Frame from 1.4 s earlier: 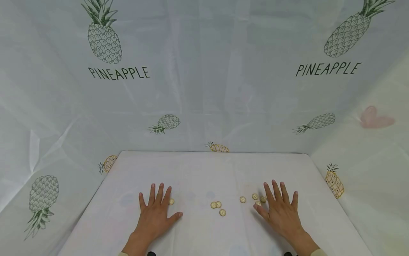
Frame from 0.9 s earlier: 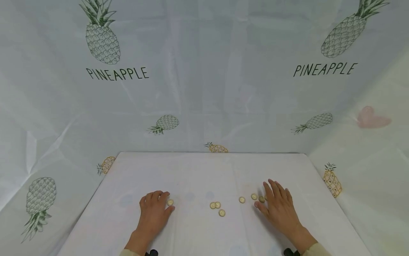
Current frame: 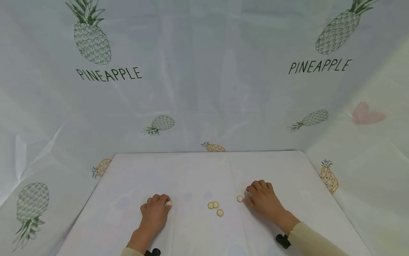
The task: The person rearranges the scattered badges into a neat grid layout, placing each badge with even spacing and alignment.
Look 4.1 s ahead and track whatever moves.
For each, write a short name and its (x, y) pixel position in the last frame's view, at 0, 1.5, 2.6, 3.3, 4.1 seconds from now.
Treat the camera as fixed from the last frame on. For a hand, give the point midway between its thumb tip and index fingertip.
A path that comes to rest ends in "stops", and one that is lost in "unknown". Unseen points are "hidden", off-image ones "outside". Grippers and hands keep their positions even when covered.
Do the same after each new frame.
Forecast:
round gold badge: (240, 198) (238, 199) (238, 199) (238, 182) (228, 174)
right hand: (250, 198) (242, 203) (242, 203) (242, 186) (231, 176)

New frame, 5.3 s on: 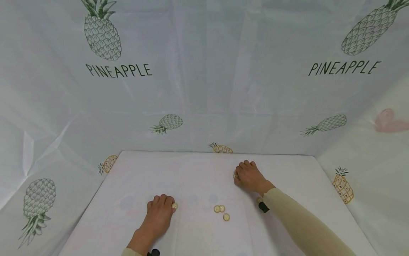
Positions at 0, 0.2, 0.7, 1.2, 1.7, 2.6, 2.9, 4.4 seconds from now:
right hand: (240, 178) (241, 179) (245, 173) (266, 183) (281, 205) (281, 206) (281, 208) (282, 202)

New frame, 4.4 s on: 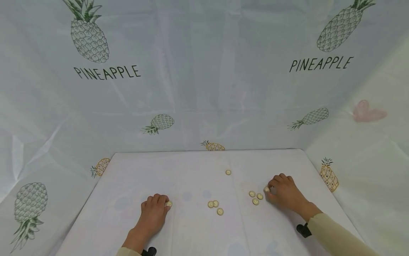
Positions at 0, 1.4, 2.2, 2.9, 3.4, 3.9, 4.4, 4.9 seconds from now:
round gold badge: (267, 189) (230, 182) stops
right hand: (271, 194) (233, 186) (232, 185) (232, 185) (232, 185) (234, 184) (253, 187) (267, 194)

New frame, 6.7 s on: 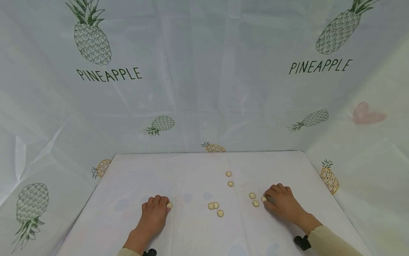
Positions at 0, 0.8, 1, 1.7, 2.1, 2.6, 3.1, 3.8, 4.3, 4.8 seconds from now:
round gold badge: (264, 199) (258, 191) (246, 190) (233, 195) stops
right hand: (268, 203) (261, 196) (250, 195) (235, 199) (235, 199) (235, 198) (237, 196) (257, 193) (258, 195) (256, 198)

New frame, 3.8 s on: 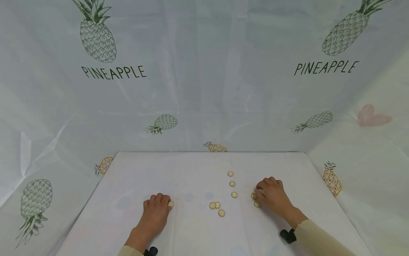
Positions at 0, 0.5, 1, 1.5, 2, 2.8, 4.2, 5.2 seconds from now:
round gold badge: (254, 196) (254, 196) (253, 195) (253, 192) (254, 192) (254, 193) (245, 177) (224, 173)
right hand: (259, 193) (260, 196) (258, 199) (257, 196) (257, 196) (258, 198) (249, 180) (227, 175)

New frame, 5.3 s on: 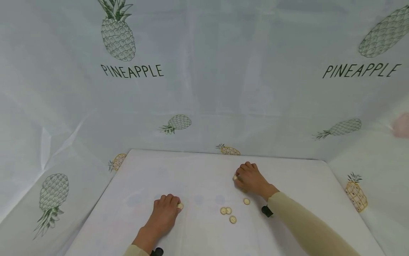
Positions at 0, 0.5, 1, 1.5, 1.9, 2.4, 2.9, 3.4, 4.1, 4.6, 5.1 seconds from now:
right hand: (239, 180) (233, 181) (232, 182) (231, 181) (240, 177) (259, 180) (276, 199) (275, 215) stops

